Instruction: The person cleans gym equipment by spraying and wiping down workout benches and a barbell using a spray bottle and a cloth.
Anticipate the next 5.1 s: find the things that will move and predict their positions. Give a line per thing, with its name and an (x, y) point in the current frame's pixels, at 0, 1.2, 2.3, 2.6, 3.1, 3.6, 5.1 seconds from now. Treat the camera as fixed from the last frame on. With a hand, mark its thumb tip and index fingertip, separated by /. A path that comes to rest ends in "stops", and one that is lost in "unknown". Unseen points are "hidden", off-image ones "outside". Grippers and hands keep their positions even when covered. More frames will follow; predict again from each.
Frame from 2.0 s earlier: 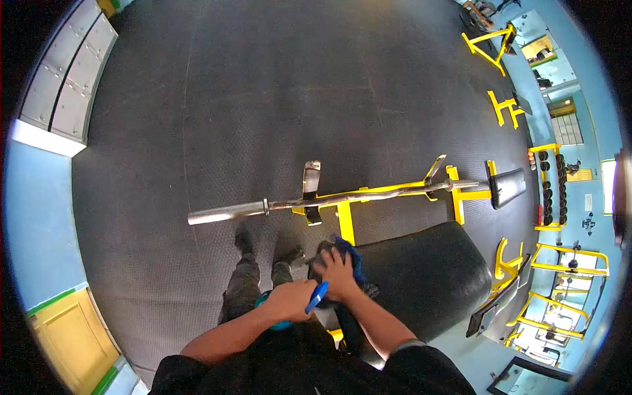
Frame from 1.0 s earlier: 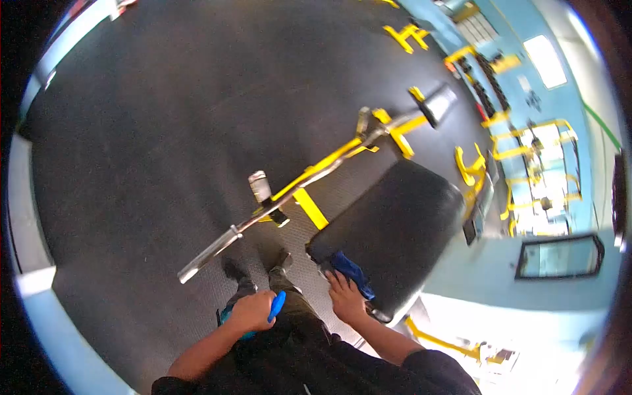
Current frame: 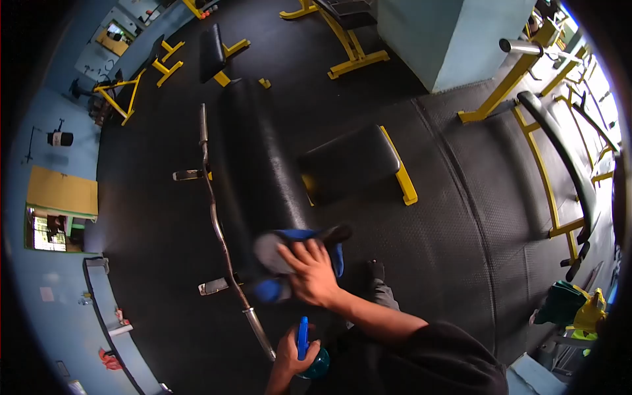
teal spray bottle with blue trigger: (309, 354) (331, 335) (371, 275) (403, 230) (390, 224) (388, 191) (376, 222)
blue and gray cloth: (294, 257) (407, 224) (450, 229) (463, 162) (421, 124) (404, 109) hidden
left hand: (319, 343)/(310, 328) (343, 324)/(335, 307) (385, 268)/(377, 244) (418, 226)/(407, 207) (389, 207)/(375, 210) (385, 174)/(372, 178) (374, 214)/(362, 216)
right hand: (296, 271)/(291, 246) (394, 235)/(388, 212) (460, 222)/(449, 213) (467, 153)/(455, 154) (424, 111)/(415, 117) (402, 92)/(395, 105) (312, 183)/(302, 167)

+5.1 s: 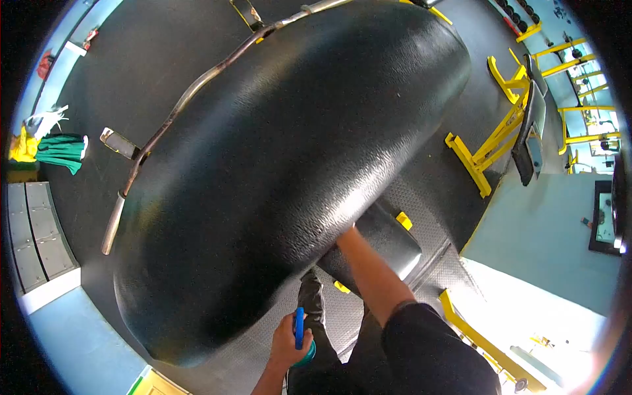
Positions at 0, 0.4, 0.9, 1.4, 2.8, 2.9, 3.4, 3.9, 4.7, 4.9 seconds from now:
teal spray bottle with blue trigger: (301, 341) (318, 334) (347, 329) (377, 329) (351, 346) (354, 351) (355, 369) (341, 366) (323, 356) (310, 361)
blue and gray cloth: hidden (341, 218) (396, 239) (399, 242) (386, 275) (392, 269) (385, 316) (326, 248) (366, 227) (376, 221)
left hand: (310, 332)/(300, 316) (327, 329)/(318, 313) (355, 324)/(348, 307) (386, 324)/(380, 305) (367, 345)/(358, 327) (370, 350)/(359, 333) (363, 364)/(348, 351) (348, 360)/(334, 349) (337, 356)/(323, 340) (321, 360)/(307, 345)
right hand: (316, 210)/(332, 183) (326, 207)/(333, 188) (409, 240)/(413, 230) (412, 245)/(414, 234) (398, 279)/(398, 263) (403, 272)/(405, 257) (402, 316)/(399, 309) (314, 274)/(301, 257) (300, 248)/(305, 230) (356, 251)/(364, 228)

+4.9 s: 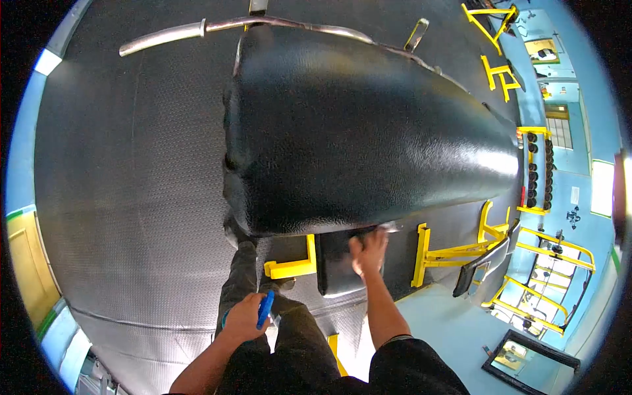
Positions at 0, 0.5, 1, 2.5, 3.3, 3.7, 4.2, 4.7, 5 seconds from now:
teal spray bottle with blue trigger: (255, 314) (273, 318) (295, 333) outside outside outside outside outside outside
blue and gray cloth: (380, 230) (378, 208) (351, 257) (387, 369) outside outside outside (364, 314) (389, 327)
left hand: (268, 319)/(263, 296) (288, 322)/(286, 300) (308, 334)/(306, 316) outside/(391, 389) outside outside outside outside outside
right hand: (351, 241)/(364, 230) (346, 196)/(358, 194) (322, 278)/(330, 259) (398, 360)/(388, 354) (400, 392)/(384, 379) outside outside (384, 306)/(376, 292) (410, 329)/(385, 306)

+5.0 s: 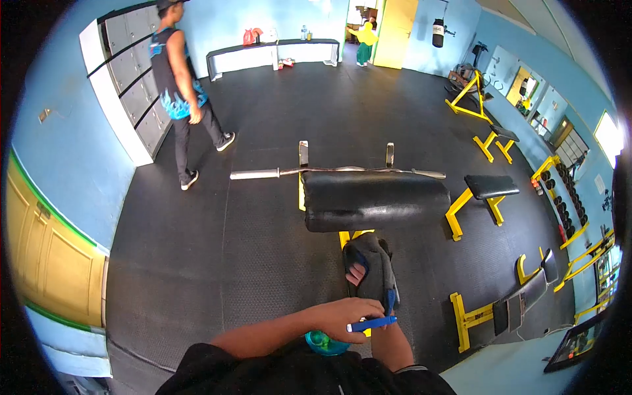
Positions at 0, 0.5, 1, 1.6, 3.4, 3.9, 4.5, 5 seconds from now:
teal spray bottle with blue trigger: (336, 336) (281, 328) (245, 292) (247, 230) (248, 222) (244, 236) (229, 228) (229, 256)
blue and gray cloth: (370, 269) (351, 276) (298, 260) (297, 204) (276, 238) (281, 228) (290, 194) (252, 290)
left hand: (364, 342)/(385, 322) (303, 328)/(317, 311) (262, 286)/(265, 264) (254, 222)/(253, 210) (248, 230)/(269, 217) (236, 238)/(253, 227) (224, 237)/(237, 226) (231, 262)/(248, 246)
right hand: (379, 263)/(365, 258) (359, 262)/(351, 257) (318, 257)/(309, 255) (316, 204)/(307, 196) (270, 229)/(276, 224) (279, 223)/(278, 222) (312, 196)/(312, 190) (245, 282)/(253, 287)

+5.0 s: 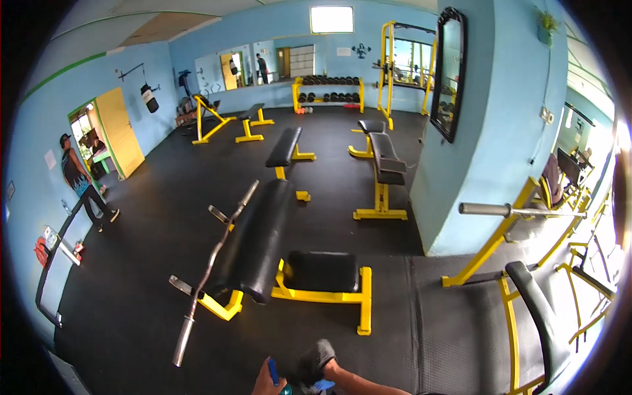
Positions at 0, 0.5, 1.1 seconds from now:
teal spray bottle with blue trigger: (278, 380) (383, 390) (445, 319)
blue and gray cloth: (317, 365) (456, 370) (512, 319)
left hand: (285, 379)/(269, 360) (393, 387)/(389, 368) (451, 318)/(454, 301)
right hand: (308, 370)/(314, 364) (482, 360)/(467, 353) (516, 317)/(518, 309)

